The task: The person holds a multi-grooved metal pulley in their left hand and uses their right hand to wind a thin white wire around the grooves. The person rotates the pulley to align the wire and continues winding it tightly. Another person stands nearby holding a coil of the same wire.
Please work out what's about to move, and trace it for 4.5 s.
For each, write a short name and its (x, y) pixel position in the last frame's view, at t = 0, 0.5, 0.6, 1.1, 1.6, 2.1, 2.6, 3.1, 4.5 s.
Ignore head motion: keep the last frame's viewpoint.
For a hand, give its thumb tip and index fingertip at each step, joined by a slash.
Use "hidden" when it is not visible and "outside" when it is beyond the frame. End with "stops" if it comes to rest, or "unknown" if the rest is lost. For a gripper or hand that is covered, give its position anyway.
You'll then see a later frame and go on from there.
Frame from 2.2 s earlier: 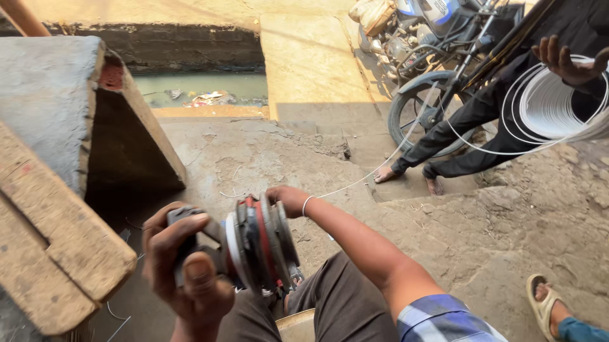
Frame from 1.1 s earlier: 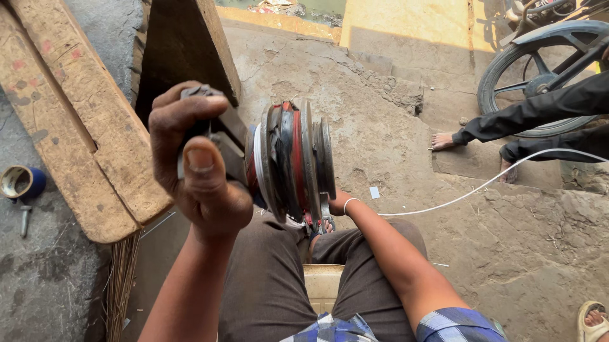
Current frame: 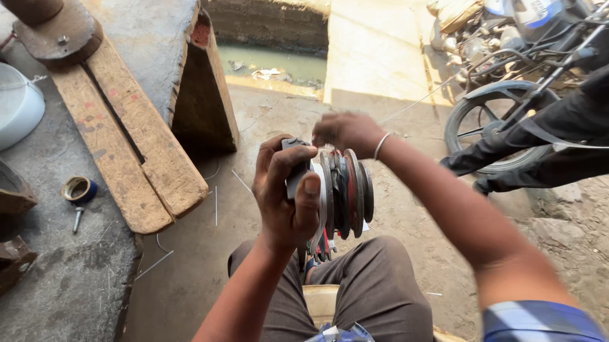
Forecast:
multi-grooved metal pulley: (338, 193) (309, 180) (307, 178) (325, 138) (341, 166) (318, 188) (302, 167) (314, 131) (309, 182)
thin white wire: (409, 105) (451, 263) (453, 267) (475, 255) (337, 173) (438, 181) (437, 222) (450, 222) (440, 216)
small red cloth: hidden hidden hidden (327, 258) (364, 161) (349, 216) (342, 243) (337, 260) hidden
left hand: (312, 175)/(308, 150) (256, 182)/(263, 155) (255, 176)/(262, 149) (293, 96)/(294, 87) (323, 127)/(318, 113) (280, 182)/(282, 156) (248, 150)/(257, 127) (279, 87)/(282, 84) (260, 182)/(264, 155)
right hand: (323, 144)/(321, 142) (304, 217)/(301, 212) (304, 218)/(301, 212) (326, 251)/(327, 255) (364, 143)/(364, 172) (312, 187)/(310, 174) (305, 227)/(304, 225) (334, 253)/(339, 259) (309, 215)/(305, 215)

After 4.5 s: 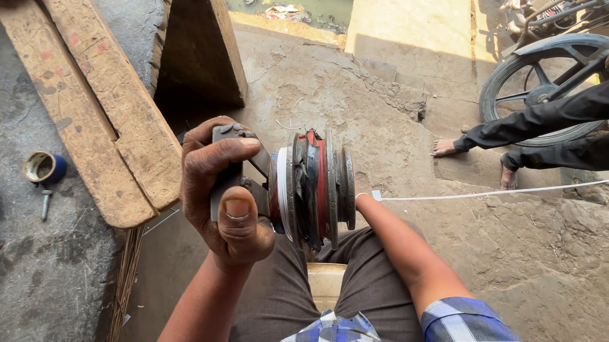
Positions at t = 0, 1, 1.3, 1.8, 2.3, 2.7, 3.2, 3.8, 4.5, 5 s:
multi-grooved metal pulley: (306, 188) (338, 121) (340, 143) (340, 180) (297, 199) (272, 163) (317, 124) (334, 190) (288, 154) (318, 127)
thin white wire: (457, 196) (544, 242) (343, 219) (492, 185) (470, 180) (475, 211) (494, 206) (573, 145) (466, 198) (504, 208)
small red cloth: hidden (347, 244) (398, 220) (404, 122) (376, 192) (365, 222) (356, 244) (331, 88) (342, 190) (348, 239)
left hand: (237, 195)/(248, 147) (302, 58)/(301, 47) (306, 89)/(307, 75) (309, 136)/(306, 109) (232, 190)/(244, 142) (191, 140)/(215, 110) (272, 69)/(276, 55) (300, 159)/(299, 126) (212, 133)/(231, 101) (272, 75)/(277, 60)
right hand: (313, 187)/(309, 188) (345, 231)/(346, 240) (399, 201)/(393, 228) (414, 85)/(389, 124) (313, 169)/(309, 129) (319, 208)/(310, 200) (346, 232)/(354, 243) (341, 92)/(341, 91) (331, 203)/(330, 197) (339, 225)/(348, 239)

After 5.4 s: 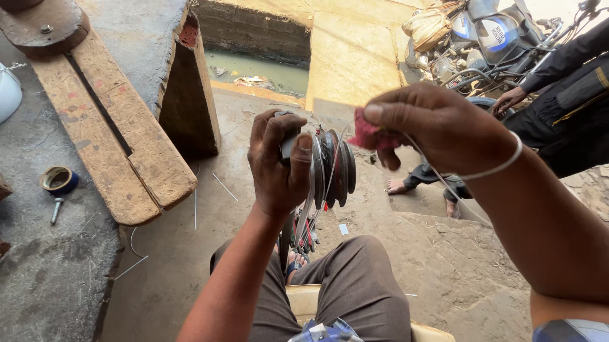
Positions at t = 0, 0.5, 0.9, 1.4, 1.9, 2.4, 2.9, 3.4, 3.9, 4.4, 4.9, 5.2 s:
multi-grooved metal pulley: (326, 169) (311, 185) (302, 172) (293, 159) (318, 140) (331, 180) (300, 181) (304, 135) (330, 156) (318, 178) (294, 157) (315, 134)
thin white wire: (433, 171) (424, 216) (461, 253) (481, 267) (526, 248) (330, 130) (423, 221) (436, 224) (341, 163) (430, 165) (429, 230) (444, 234)
small red cloth: (371, 134) hidden hidden hidden (339, 244) (336, 106) (345, 120) (356, 138) (368, 156) (346, 217) (333, 253) (328, 268)
left hand: (305, 135)/(301, 122) (280, 169)/(277, 149) (260, 155)/(264, 138) (253, 133)/(258, 119) (291, 101)/(291, 94) (309, 152)/(304, 136) (257, 175)/(261, 154) (268, 98)/(272, 91) (311, 121)/(307, 109) (288, 161)/(286, 138) (253, 130)/(258, 118) (285, 94)/(286, 91)
right hand: (371, 113)/(366, 148) (305, 203)/(298, 179) (300, 227)/(291, 213) (312, 237)/(296, 234) (334, 229)/(335, 243) (343, 104)/(343, 106) (294, 215)/(290, 198) (313, 260)/(320, 264) (359, 147)/(360, 163) (309, 188)/(300, 164) (306, 253)/(307, 251) (319, 260)/(327, 273)

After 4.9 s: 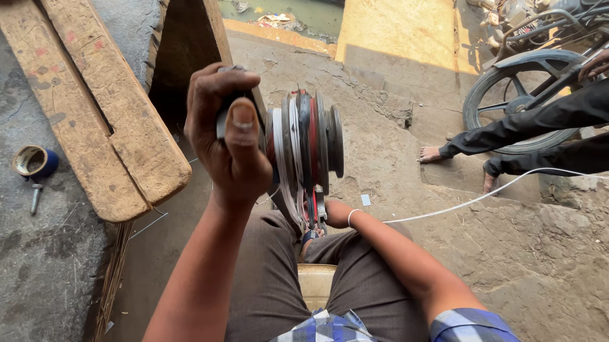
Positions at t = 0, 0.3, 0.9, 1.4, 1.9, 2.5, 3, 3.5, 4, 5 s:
multi-grooved metal pulley: (300, 143) (332, 107) (342, 174) (304, 171) (321, 119) (345, 153) (307, 187) (301, 146) (327, 124) (307, 179)
thin white wire: (457, 206) (481, 225) (565, 151) (462, 206) (458, 195) (372, 64) (431, 179) (448, 248) (562, 273) (485, 255)
small red cloth: (346, 237) (339, 248) (329, 94) (325, 181) (322, 231) (407, 35) (397, 99) (390, 147) (384, 184) (335, 220)
left hand: (240, 106)/(252, 83) (291, 48)/(293, 41) (313, 140)/(307, 113) (243, 153)/(253, 115) (275, 61)/(281, 48) (320, 105)/(315, 84) (260, 175)/(266, 136) (246, 115)/(257, 87) (292, 67)/(293, 56) (244, 170)/(256, 134)
right hand: (319, 220)/(320, 217) (330, 239)/(338, 252) (339, 113)/(333, 99) (311, 181)/(304, 175) (321, 224)/(320, 223) (424, 25)/(424, 42) (313, 173)/(311, 158) (317, 219)/(315, 221) (385, 172)/(379, 179) (311, 198)/(302, 181)

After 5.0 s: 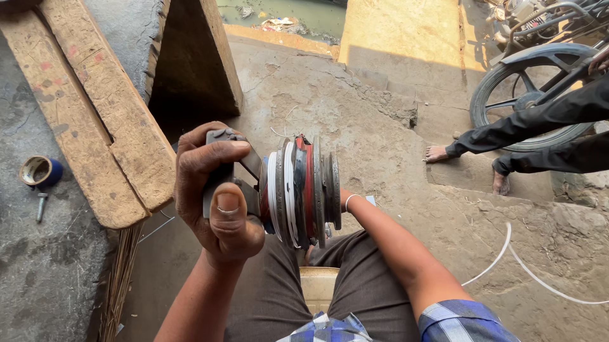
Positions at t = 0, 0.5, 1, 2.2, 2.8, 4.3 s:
multi-grooved metal pulley: (295, 192) (313, 123) (336, 159) (290, 158) (325, 148) (331, 151)
thin white wire: (495, 261) (507, 247) (339, 160) (416, 177) (426, 209) (424, 202)
small red cloth: (337, 228) (327, 236) (371, 147) hidden (328, 221) (326, 221)
left hand: (228, 185)/(244, 147) (265, 69)/(272, 56) (307, 113)/(304, 94) (219, 130)/(238, 102) (283, 95)/(284, 74) (291, 105)/(295, 80)
right hand: (314, 206)/(305, 188) (324, 230)/(328, 234) (364, 136)/(360, 151) (316, 232)/(317, 228) (334, 214)/(329, 219) (329, 215)/(331, 212)

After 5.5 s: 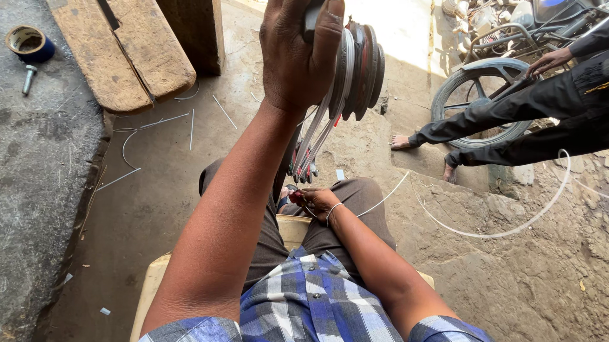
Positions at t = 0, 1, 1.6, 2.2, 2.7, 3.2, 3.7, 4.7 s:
multi-grooved metal pulley: (353, 70) (355, 75) (350, 101) (312, 71) (332, 33) (355, 68) (331, 92) (310, 39)
thin white wire: (392, 193) (344, 159) (502, 151) (427, 226) (439, 201) (354, 110) (456, 163) (399, 171)
small red cloth: (297, 198) (376, 165) (325, 77) (309, 149) (300, 191) (386, 101) hidden hidden
left hand: (332, 8)/outside (340, 15)/(340, 5) (324, 62)/(324, 44) (253, 30)/(258, 24) outside (338, 19)/(339, 4) (298, 62)/(298, 44) outside
right hand: (301, 194)/(298, 193) (388, 149)/(371, 180) (337, 80)/(329, 74) (288, 183)/(286, 179) (296, 186)/(296, 199) (400, 86)/(395, 132) (320, 106)/(311, 100) (291, 193)/(289, 194)

